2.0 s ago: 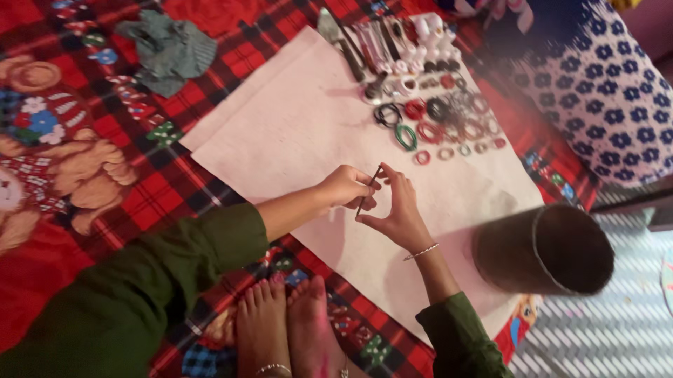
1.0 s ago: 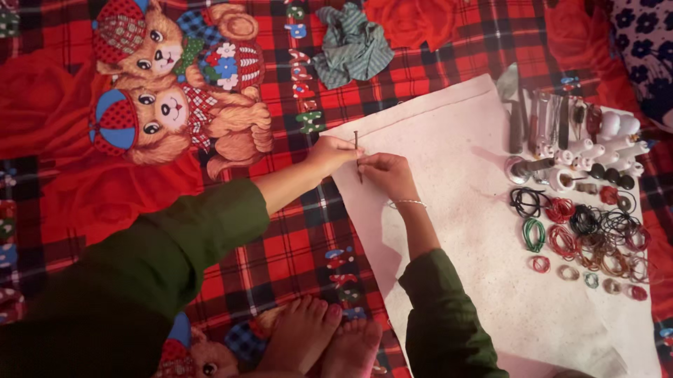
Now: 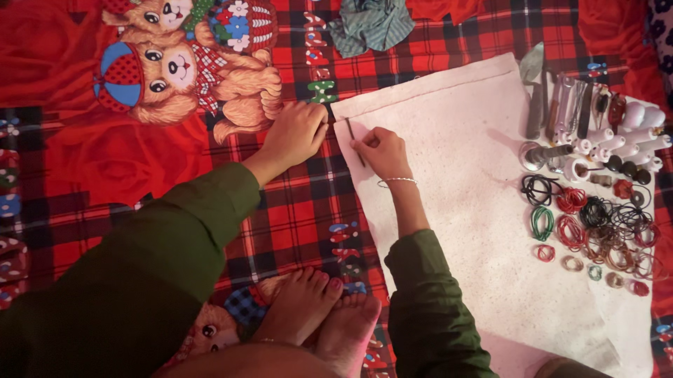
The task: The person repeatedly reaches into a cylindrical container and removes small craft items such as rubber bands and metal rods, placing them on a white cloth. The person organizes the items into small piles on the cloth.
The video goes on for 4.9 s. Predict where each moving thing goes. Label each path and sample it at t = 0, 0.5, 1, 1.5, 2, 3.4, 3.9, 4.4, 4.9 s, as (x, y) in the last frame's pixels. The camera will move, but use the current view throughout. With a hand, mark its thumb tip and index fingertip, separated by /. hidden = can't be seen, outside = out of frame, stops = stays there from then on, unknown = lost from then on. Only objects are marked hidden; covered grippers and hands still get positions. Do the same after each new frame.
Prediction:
long dark metal nail: (355, 143) (354, 142) (353, 141) (352, 141) (355, 128) stops
dark cylindrical container: (576, 370) (576, 370) (576, 370) (576, 370) (576, 370) outside outside outside outside
left hand: (326, 126)/(321, 123) (326, 125)/(320, 122) (326, 125)/(320, 122) (326, 125)/(322, 122) (337, 112)/(328, 103) outside outside (614, 376)/outside (615, 372)/(667, 350)
right hand: (357, 145)/(366, 148) (356, 147)/(362, 147) (354, 147)/(361, 148) (354, 146)/(360, 146) (370, 143)/(370, 142) outside outside outside (593, 365)/(588, 366)

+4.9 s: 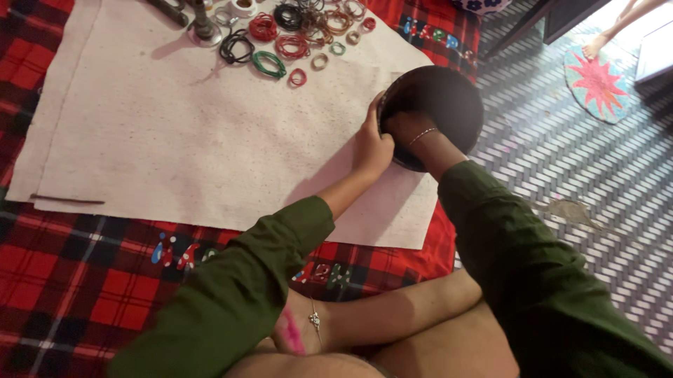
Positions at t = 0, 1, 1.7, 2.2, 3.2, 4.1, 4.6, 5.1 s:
long dark metal nail: hidden hidden hidden (280, 117) (53, 256) (6, 273) stops
dark cylindrical container: (429, 119) (417, 115) (402, 121) (293, 238) stops
left hand: (381, 136)/(379, 91) (399, 126)/(383, 86) (404, 113)/(383, 96) (264, 118)/(288, 127) (39, 233)/(13, 216) (54, 293)/outside (56, 291)/outside (55, 291)/outside
right hand: (392, 132)/(395, 134) (402, 127)/(398, 128) (412, 109)/(402, 105) (308, 112)/(306, 108) (80, 282)/outside (60, 268)/outside stops

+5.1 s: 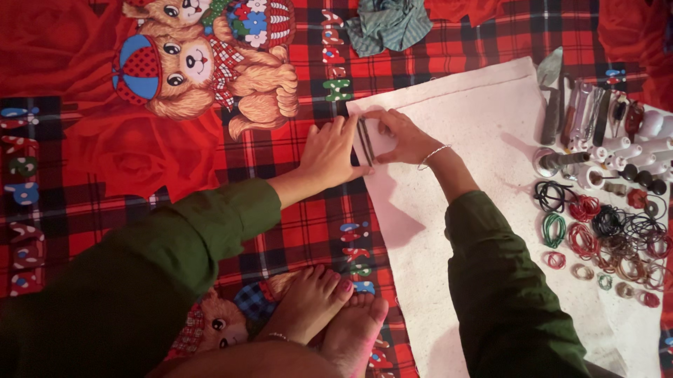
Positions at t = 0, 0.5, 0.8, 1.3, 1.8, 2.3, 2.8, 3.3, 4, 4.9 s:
long dark metal nail: (368, 140) (369, 139) (368, 138) (368, 139) (368, 138) (368, 138) (377, 125) stops
left hand: (370, 175)/(353, 111) (372, 177)/(353, 108) (374, 176)/(355, 110) (373, 176)/(354, 111) (374, 176)/(355, 110) (375, 177)/(355, 110) (362, 151)/(337, 101) (515, 203)/(542, 165) (558, 279)/(566, 262) (644, 349)/outside
right hand: (379, 166)/(363, 117) (380, 166)/(364, 115) (379, 166)/(363, 117) (380, 165)/(362, 116) (381, 165)/(362, 116) (382, 164)/(366, 116) (395, 159)/(396, 126) (494, 270)/(502, 245) (566, 335)/(582, 311) outside/(672, 377)

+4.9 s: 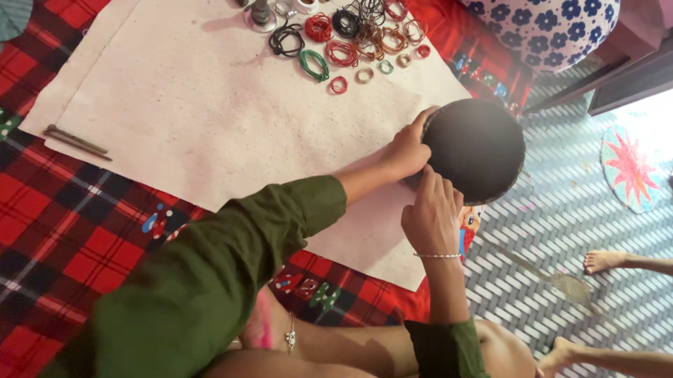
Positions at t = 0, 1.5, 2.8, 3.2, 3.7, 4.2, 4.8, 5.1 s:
short dark metal nail: hidden hidden (162, 154) (82, 132) (92, 156) (94, 158) (87, 135) (87, 135)
dark cylindrical container: (468, 151) (452, 145) (372, 225) stops
left hand: (419, 147)/(434, 107) (420, 145)/(425, 101) (134, 186)/(136, 176) (48, 218)/outside (53, 226)/outside (50, 225)/outside (41, 221)/outside (90, 194)/(16, 152)
right hand: (419, 203)/(425, 164) (482, 117)/(487, 115) (137, 212)/(90, 167) (59, 173)/outside (73, 187)/outside (76, 190)/(8, 164) (92, 173)/(61, 151) (165, 186)/(143, 170)

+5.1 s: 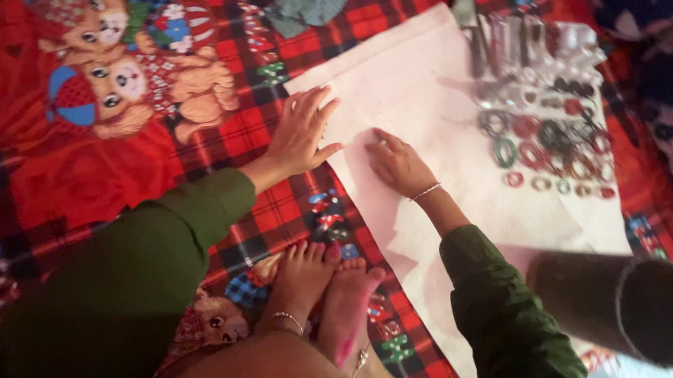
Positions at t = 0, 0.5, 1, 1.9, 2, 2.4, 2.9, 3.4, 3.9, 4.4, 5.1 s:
dark metal nail: hidden hidden hidden hidden hidden hidden hidden hidden hidden (545, 205) (322, 117)
dark cylindrical container: (605, 305) (637, 290) (638, 269) (624, 273) (622, 274) (621, 273) (617, 272) (619, 271) (631, 276) (639, 291) (639, 291)
left hand: (343, 147)/(335, 99) (524, 204)/(544, 161) (596, 258)/(589, 218) (549, 262)/(581, 221) (549, 262)/(579, 220) (553, 262)/(578, 220) (548, 261)/(577, 219) (549, 261)/(574, 220) (602, 262)/(593, 225) (503, 202)/(527, 201) (325, 107)/(332, 111)
right hand: (375, 168)/(370, 149) (595, 257)/(598, 253) (612, 319)/(620, 301) (595, 299)/(589, 288) (592, 279)/(587, 277) (575, 252)/(581, 252) (566, 258)/(572, 254) (554, 240)/(555, 243) (669, 260)/outside (563, 187)/(573, 180) (328, 142)/(315, 91)

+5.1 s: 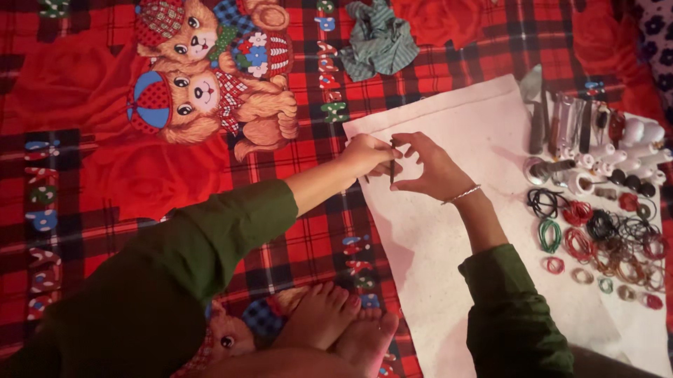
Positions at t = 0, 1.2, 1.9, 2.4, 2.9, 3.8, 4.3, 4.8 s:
short dark metal nail: hidden (363, 149) (383, 130) hidden hidden (387, 139) stops
dark metal nail: (392, 164) (365, 144) (365, 144) (365, 142) (360, 145) stops
left hand: (395, 153)/(400, 158) (324, 113)/(311, 111) stops
right hand: (394, 190)/(394, 139) (368, 167)/(352, 129) (383, 150)/(378, 112) (369, 161)/(361, 119) (367, 167)/(358, 124) (394, 163)/(395, 117) (393, 157)/(385, 121) (391, 155)/(383, 118)

